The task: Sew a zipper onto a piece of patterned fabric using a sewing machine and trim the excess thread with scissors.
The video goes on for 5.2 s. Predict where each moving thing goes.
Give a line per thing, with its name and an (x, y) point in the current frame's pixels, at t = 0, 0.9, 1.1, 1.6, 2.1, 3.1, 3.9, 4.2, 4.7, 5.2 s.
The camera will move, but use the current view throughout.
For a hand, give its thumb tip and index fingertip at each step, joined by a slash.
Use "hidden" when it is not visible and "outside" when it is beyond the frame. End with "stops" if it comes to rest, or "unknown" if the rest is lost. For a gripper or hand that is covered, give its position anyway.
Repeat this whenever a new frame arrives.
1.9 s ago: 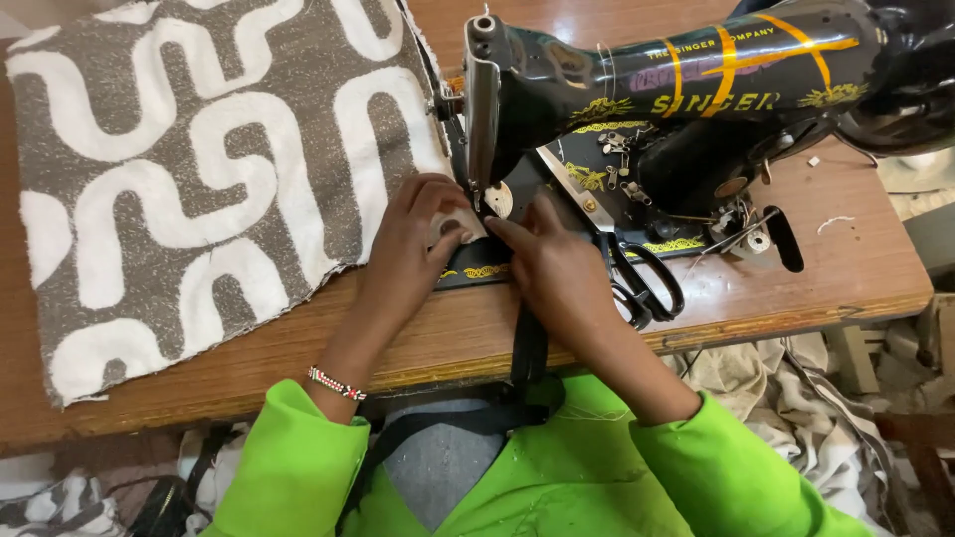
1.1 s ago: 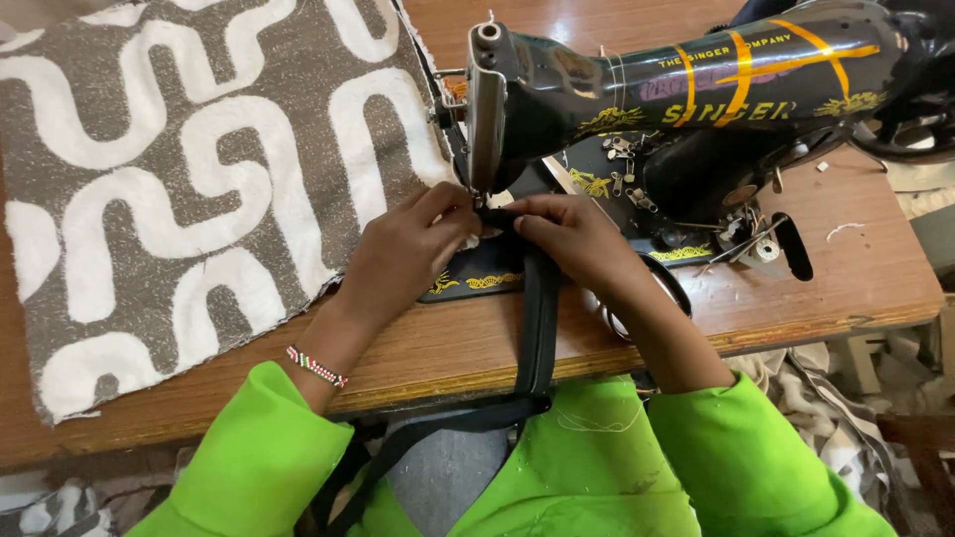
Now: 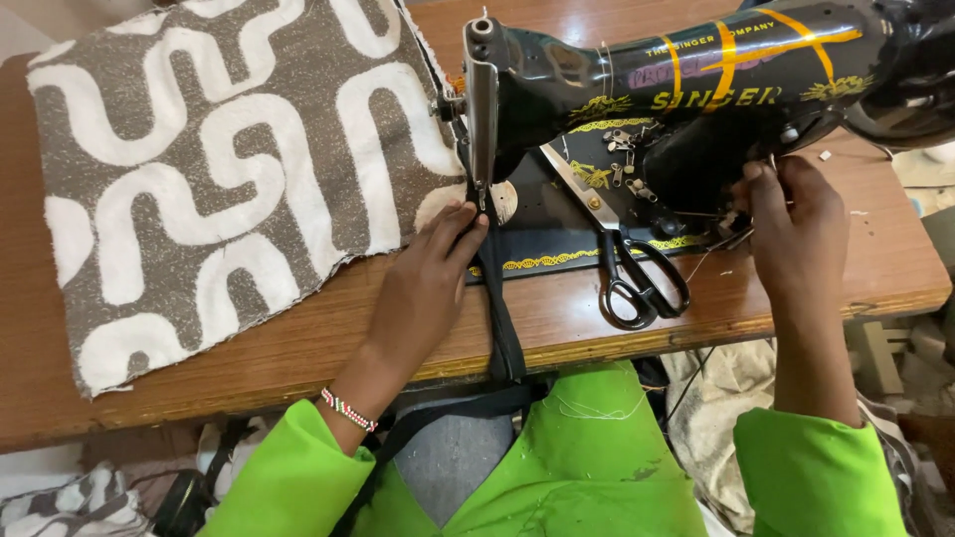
grey and white patterned fabric: (246, 176) (252, 176) (251, 172) (242, 176) (245, 177) (166, 186) (189, 245) (180, 246) (162, 292) (162, 324)
long black zipper tape: (503, 328) (494, 334) (497, 330) (499, 333) (492, 337) (447, 348) (421, 363) (420, 385) (368, 503) (341, 492)
black-handled scissors: (610, 231) (610, 231) (610, 231) (610, 231) (610, 231) (629, 318) (512, 460) (524, 442) (510, 530) outside
left hand: (460, 259)/(485, 220) (454, 258)/(478, 254) (454, 253)/(479, 238) (457, 254)/(483, 232) (454, 255)/(477, 240) (390, 243)/(399, 218) (379, 357)/(406, 340) (380, 380)/(410, 354) (333, 461)/(384, 439) (347, 493)/(330, 484)
right hand: (761, 169)/(753, 204) (784, 167)/(764, 200) (778, 161)/(758, 199) (843, 102)/(811, 171) (776, 172)/(757, 203) (667, 380)/(628, 357) (578, 500)/(552, 505) (573, 499)/(588, 498) outside outside

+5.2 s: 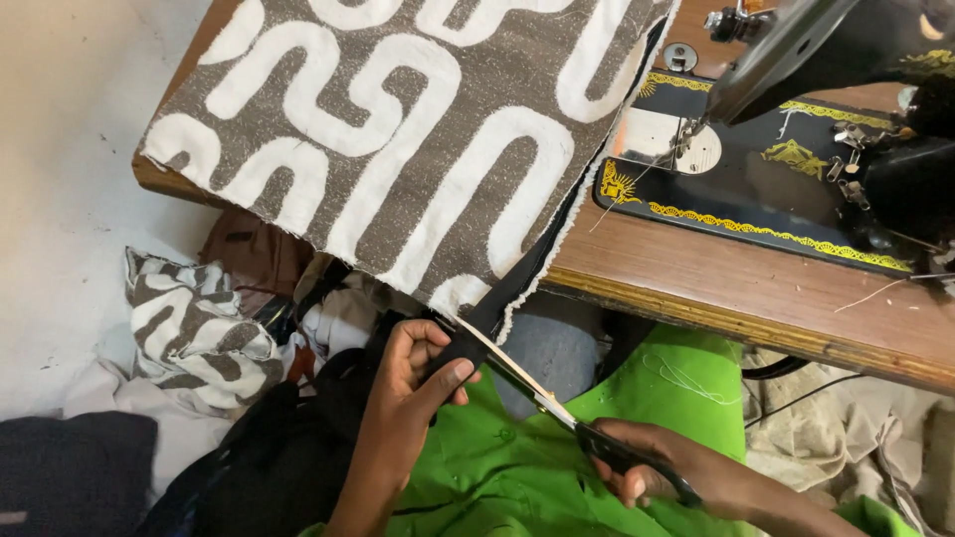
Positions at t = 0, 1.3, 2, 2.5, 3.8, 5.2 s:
grey and white patterned fabric: (403, 134) (501, 104) stops
long black zipper tape: (455, 358) (677, 424) (661, 374) (619, 353) (593, 348) (556, 345)
black-handled scissors: (570, 422) (806, 225) (819, 200) (819, 200) (800, 209) (653, 473)
left hand: (462, 360)/(445, 348) (691, 430)/(714, 420) (652, 407)/(647, 388) (649, 408)/(642, 406) (638, 387)/(643, 391) (608, 380)/(600, 382)
right hand: (607, 488)/(611, 483) (770, 299)/(814, 256) (669, 412)/(658, 405) (654, 417)/(651, 411) (760, 271)/(788, 264) (628, 515)/outside

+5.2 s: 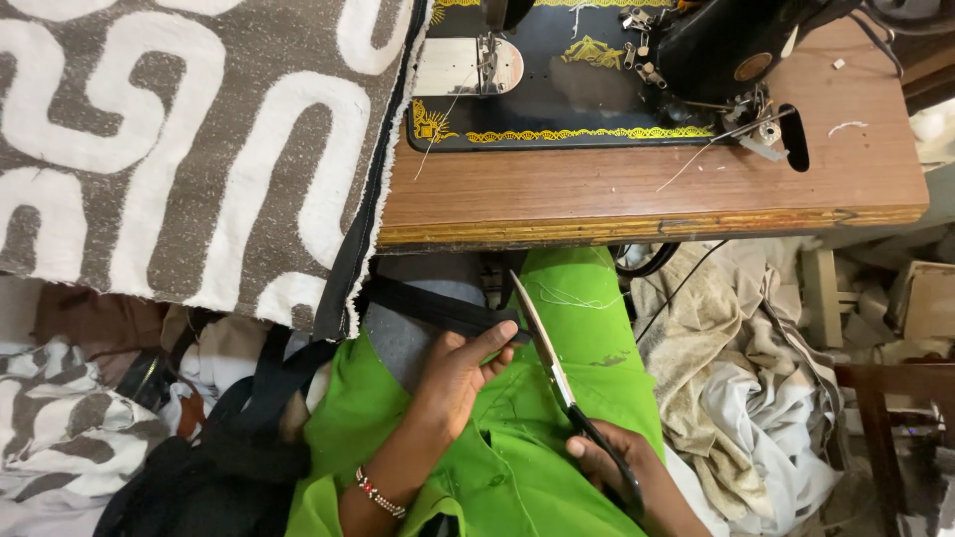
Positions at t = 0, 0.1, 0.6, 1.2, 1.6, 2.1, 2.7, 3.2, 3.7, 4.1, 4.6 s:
long black zipper tape: (455, 313) (458, 317) (470, 309) (483, 296) (502, 292) (533, 277) (527, 287) (513, 299) (516, 310) (536, 322) (521, 318)
black-handled scissors: (569, 403) (574, 404) (623, 140) (586, 85) stops
small metal zipper slider: hidden hidden hidden hidden (655, 118) (596, 345) (586, 360) (572, 365) (553, 387) (533, 390) (518, 371)
left hand: (512, 331)/(506, 335) (511, 334)/(506, 328) (513, 382)/(497, 371) (524, 364)/(499, 368) (548, 349)/(537, 366) (579, 340)/(582, 310) (577, 352)/(579, 335) (567, 367)/(562, 349) (550, 386)/(544, 366) (533, 375)/(520, 384) (507, 363)/(509, 363)
right hand: (565, 446)/(594, 468) (568, 452)/(598, 467) (615, 221)/(654, 165) (644, 41)/(647, 36) (686, 89)/(679, 87) (600, 353)/(596, 339) (588, 370)/(592, 365) (582, 372)/(575, 370) (558, 357)/(563, 353) (542, 378)/(543, 360) (532, 360)/(530, 364)

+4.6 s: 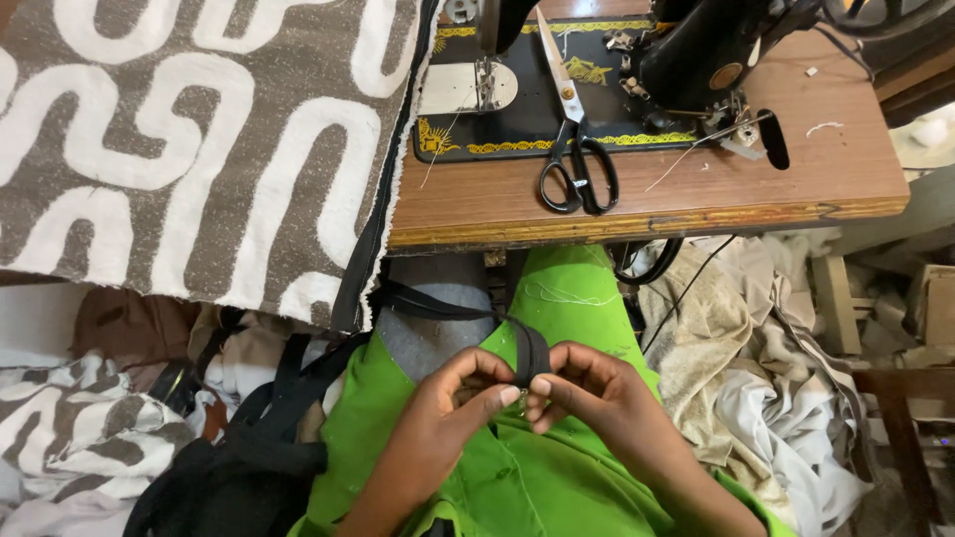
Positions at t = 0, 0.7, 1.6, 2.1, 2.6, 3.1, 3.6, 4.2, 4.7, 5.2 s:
long black zipper tape: (525, 340) (546, 327) (548, 336) (536, 340) (532, 333) (531, 337) (490, 392) (541, 331) (521, 320) (521, 323)
black-handled scissors: (573, 118) (573, 118) (573, 118) (573, 118) (573, 118) (573, 118) (573, 118) (573, 118) (647, 267) (600, 410)
left hand: (512, 385)/(514, 385) (531, 391)/(523, 386) (527, 388)/(523, 392) (517, 395)/(526, 384) (520, 384)/(515, 362) (532, 381)/(530, 383) (452, 319)/(447, 324) (533, 340)/(529, 347) (511, 318)/(513, 332) (538, 320)/(527, 336)
right hand: (537, 382)/(536, 386) (562, 389)/(562, 388) (549, 395)/(558, 399) (537, 396)/(546, 403) (533, 385)/(547, 398) (547, 386)/(534, 396) (512, 460)/(536, 477) (573, 194)/(592, 165) (687, 351)/(636, 340) (628, 487)/(608, 480)

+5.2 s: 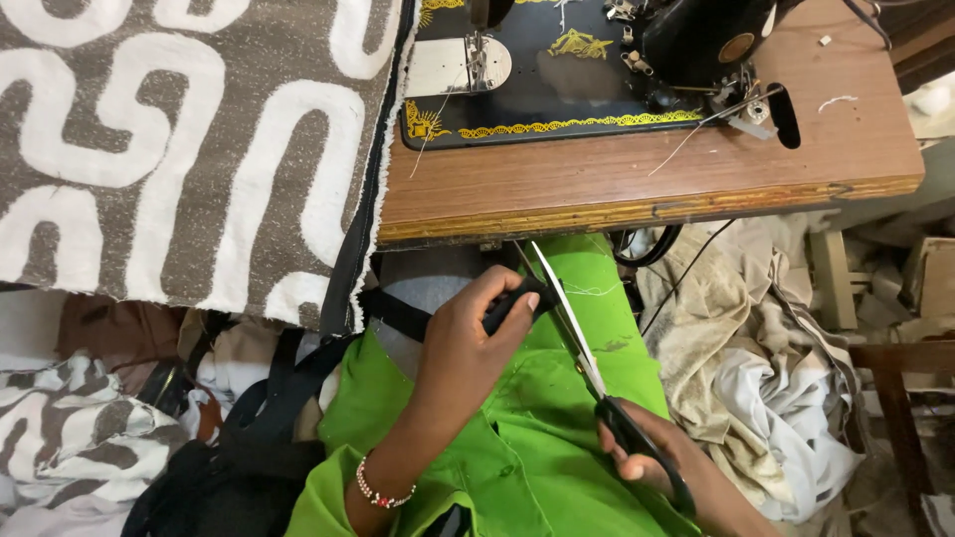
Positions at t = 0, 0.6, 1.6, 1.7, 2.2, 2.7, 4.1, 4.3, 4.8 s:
grey and white patterned fabric: (176, 127) (176, 127) (176, 127) (143, 143) (95, 213) (114, 193) (319, 50) (317, 47) (303, 55)
long black zipper tape: (515, 301) (511, 329) (590, 344) (606, 348) stops
black-handled scissors: (597, 388) (629, 339) (650, 72) stops
left hand: (532, 297)/(521, 314) (530, 327)/(527, 318) (395, 295)/(408, 275) (355, 314)/(367, 299) (92, 496)/(164, 436) unknown
right hand: (626, 463)/(605, 455) (615, 396)/(616, 379) unknown

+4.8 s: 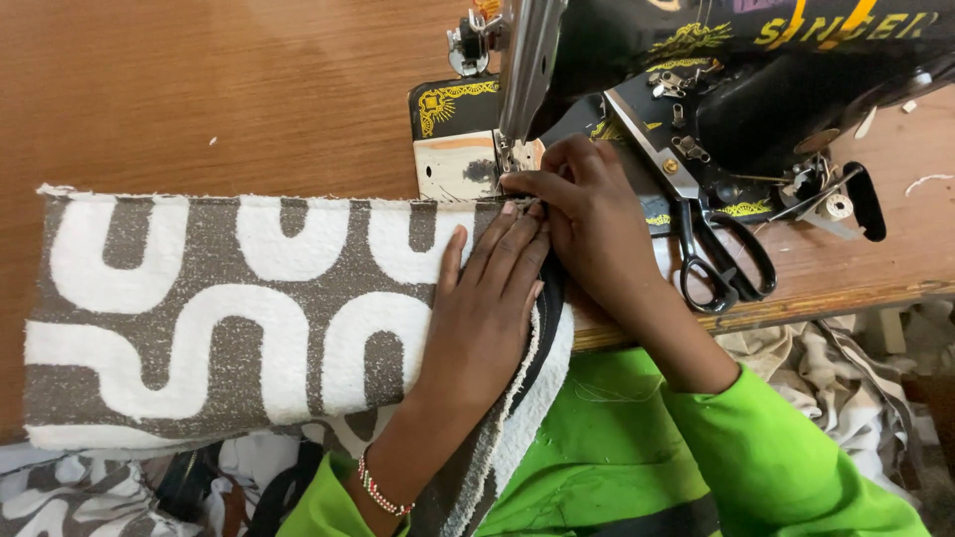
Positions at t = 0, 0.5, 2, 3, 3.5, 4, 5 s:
grey and white patterned fabric: (291, 321) (292, 325) (283, 333) (285, 349) (297, 351) (303, 349) (289, 383)
left hand: (542, 278)/(548, 232) (537, 274)/(551, 219) (498, 234)/(524, 184) (511, 259)/(544, 213) (516, 259)/(551, 217) (512, 260)/(550, 227) (481, 294)/(515, 238)
right hand: (539, 191)/(506, 175) (569, 171)/(550, 178) (614, 35)/(559, 26) (922, 150)/(908, 161) outside (915, 153)/(868, 204) (472, 517)/(468, 494)

